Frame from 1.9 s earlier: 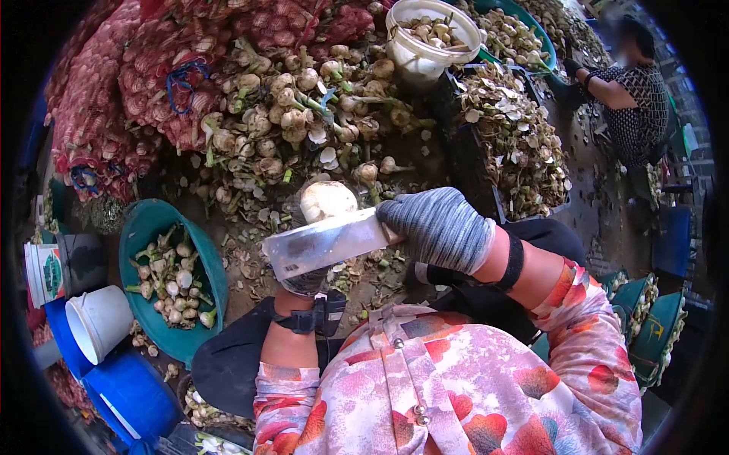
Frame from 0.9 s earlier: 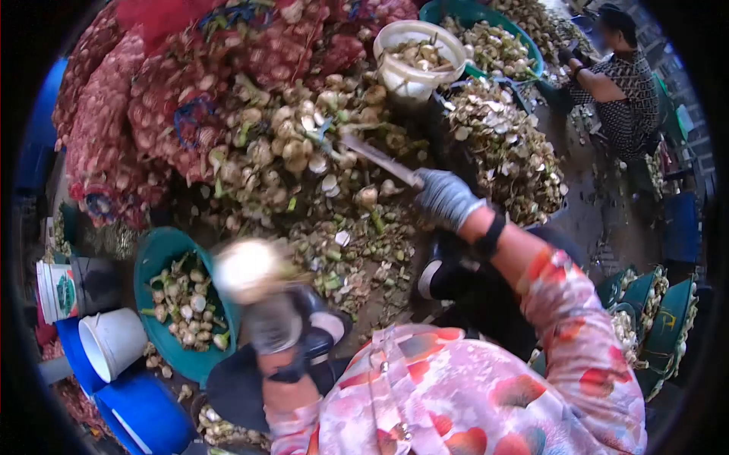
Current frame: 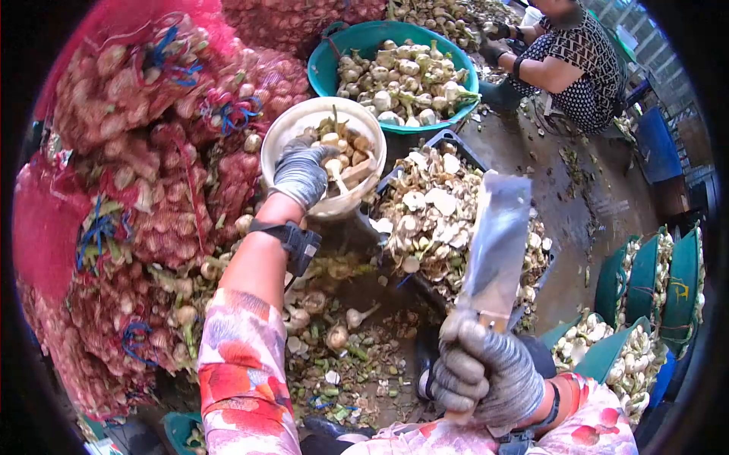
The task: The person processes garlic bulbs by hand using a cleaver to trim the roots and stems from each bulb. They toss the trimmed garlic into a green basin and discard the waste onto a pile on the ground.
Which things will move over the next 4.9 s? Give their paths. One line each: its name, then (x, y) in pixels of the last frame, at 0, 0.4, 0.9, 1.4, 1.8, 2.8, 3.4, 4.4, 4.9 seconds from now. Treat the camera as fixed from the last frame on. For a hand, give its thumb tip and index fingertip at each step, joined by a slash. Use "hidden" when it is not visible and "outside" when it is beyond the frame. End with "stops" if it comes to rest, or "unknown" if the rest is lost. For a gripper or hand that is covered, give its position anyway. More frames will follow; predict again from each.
steel cleaver: (497, 250) (464, 217) (461, 217) (462, 223) (469, 227) (324, 443) (321, 453) (336, 412) (307, 416)
small garlic bulb with thin stem: hidden hidden hidden hidden hidden outside (307, 432) (324, 432) outside
left hand: (318, 168)/(331, 153) (329, 176)/(336, 158) (343, 162)/(359, 147) (344, 165)/(354, 152) (338, 150)/(338, 132) outside/(312, 450) (325, 446)/(310, 437) (338, 437)/(332, 427) outside/(298, 441)
right hand: (474, 325)/(449, 334) (455, 286)/(439, 301) (449, 288)/(435, 304) (452, 295)/(435, 317) (461, 302)/(443, 323) (384, 454)/(369, 438) (368, 442)/(356, 437) (379, 418)/(378, 406) (326, 441)/(339, 442)

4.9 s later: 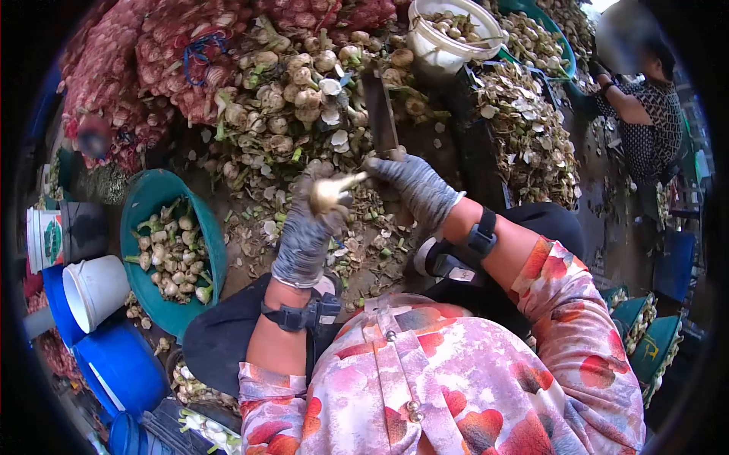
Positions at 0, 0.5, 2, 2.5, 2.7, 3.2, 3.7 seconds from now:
steel cleaver: (380, 114) (321, 199) (322, 174) (349, 174) (335, 159) (351, 160) (377, 180)
small garlic bulb with thin stem: (326, 195) (329, 178) (333, 210) (175, 248) (132, 276) hidden hidden
tiny garlic bulb: hidden hidden hidden (323, 200) (323, 200) (332, 200) (341, 200)
left hand: (341, 207)/(323, 166) (340, 221)/(335, 194) (347, 212)/(341, 189) (184, 237)/(187, 226) (236, 206)/(229, 203) (333, 196)/(326, 193) (350, 203)/(348, 191)
right hand: (366, 165)/(373, 183) (379, 216)/(380, 197) (348, 227)/(360, 199) (390, 207)/(395, 197) (383, 201)/(384, 189) (392, 195)/(393, 180) (406, 201)/(408, 192)

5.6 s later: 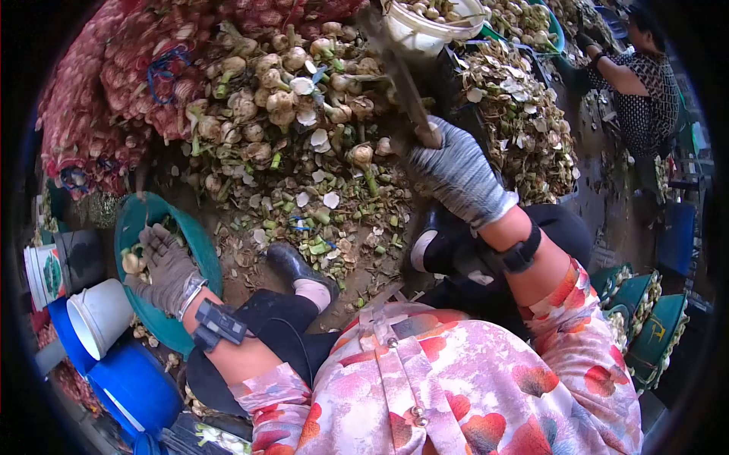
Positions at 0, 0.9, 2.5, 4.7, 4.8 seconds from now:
steel cleaver: (396, 71) (332, 160) (300, 233) (516, 44) (514, 41)
garlic bulb with green stem: (361, 155) (349, 162) (317, 194) hidden hidden
left hand: (131, 261)/(141, 235) (368, 183)/(369, 172) (325, 229)/(310, 203) (305, 161)/(306, 153) (371, 150)/(371, 135)
right hand: (400, 148)/(404, 144) (393, 187)/(389, 166) (371, 231)/(365, 213) (465, 81)/(461, 90) (464, 81)/(460, 92)

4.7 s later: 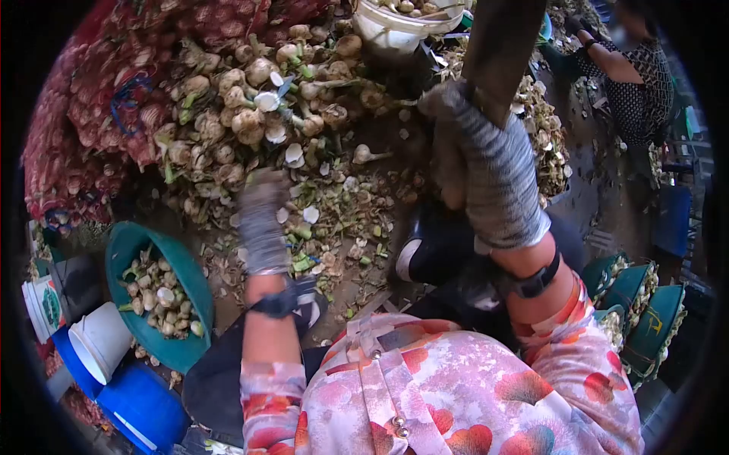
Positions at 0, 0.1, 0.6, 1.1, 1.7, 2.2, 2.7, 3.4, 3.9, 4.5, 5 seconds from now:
steel cleaver: (501, 51) (498, 44) (453, 40) (323, 200) (261, 172) (271, 279) (279, 294) (352, 117) (390, 59) (382, 70) (364, 84)
garlic bulb with pale stem: (362, 154) (362, 154) (345, 178) (283, 214) (255, 232) (278, 234) (289, 245) (116, 316) hidden hidden hidden
left hand: (273, 188)/(274, 179) (344, 166)/(343, 150) (351, 177)/(345, 168) (281, 223)/(278, 219) (286, 250)/(271, 233) (301, 254)/(286, 235) (306, 274)/(293, 248) (112, 311)/(111, 290) (284, 122)/(282, 95) (319, 236)/(319, 225) (304, 166)/(276, 167)
right hand: (433, 106)/(429, 115) (433, 103)/(430, 115) (408, 107)/(406, 126) (372, 229)/(375, 218) (289, 255)/(293, 234) (341, 279)/(333, 260) (349, 284)/(338, 271) (355, 168)/(359, 159) (370, 127)/(380, 136) (366, 147)/(372, 155) (354, 155)/(361, 158)

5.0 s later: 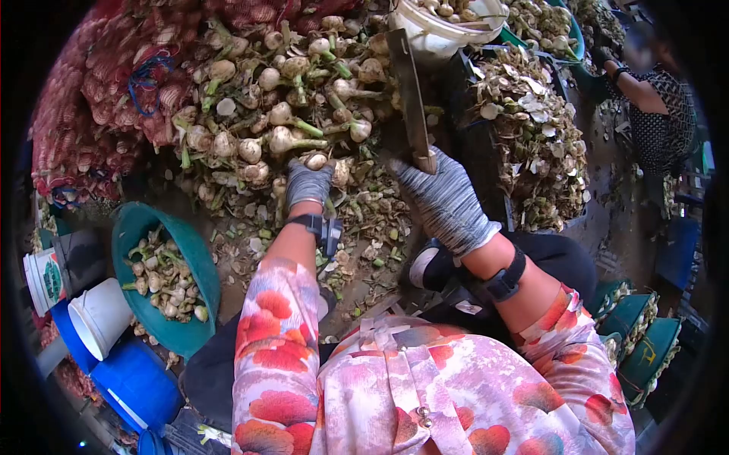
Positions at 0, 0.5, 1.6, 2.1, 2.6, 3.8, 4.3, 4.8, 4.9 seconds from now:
steel cleaver: (408, 93) (306, 222) (311, 185) (293, 257) (344, 204) (291, 222) (373, 135) (297, 290) (306, 276)
large garlic bulb with green stem: (316, 163) (307, 185) (322, 273) (320, 263) (323, 286) (313, 238) (303, 248) (310, 244) (311, 236)
left hand: (328, 164)/(298, 161) (309, 218)/(302, 198) (359, 297)/(304, 235) (338, 257)/(341, 244) (328, 271)/(325, 256) (341, 261)/(317, 212) (335, 269)/(296, 224) (331, 268)/(305, 234) (334, 262)/(313, 236)
right hand: (391, 167)/(396, 169) (377, 239)/(372, 219) (330, 257)/(349, 265) (334, 300)/(333, 257) (386, 243)/(396, 224) (337, 289)/(349, 254) (412, 196)/(420, 178) (364, 286)/(360, 275) (368, 269)/(367, 260)

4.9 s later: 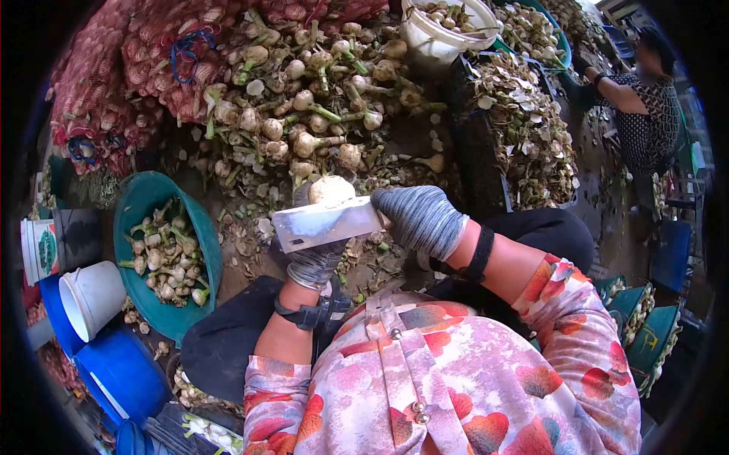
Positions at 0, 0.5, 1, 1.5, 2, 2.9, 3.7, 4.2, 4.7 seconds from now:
steel cleaver: (327, 223) (386, 86) (402, 101) (342, 148) (349, 112) (316, 222) (333, 231) (336, 230) (368, 142)
large garlic bulb with green stem: (331, 192) (131, 254) hidden hidden hidden hidden hidden hidden hidden
dirty garlic bulb: (302, 169) (302, 169) (305, 131) (336, 151) (337, 190) (321, 183) (327, 197) (326, 199) (322, 222)
left hand: (350, 220)/(335, 190) (140, 235)/(145, 214) (321, 144)/(318, 133) (348, 179)/(354, 159) (359, 211)/(353, 187) (333, 219)/(322, 195) (345, 235)/(335, 205) (337, 238)/(328, 208) (347, 233)/(339, 208)
right hand: (386, 217)/(384, 210) (396, 143)/(404, 135) (404, 139)/(412, 136) (392, 177)/(393, 159) (364, 174)/(373, 172) (385, 228)/(385, 210) (388, 214)/(381, 199) (386, 217)/(383, 199) (407, 192)/(407, 183)

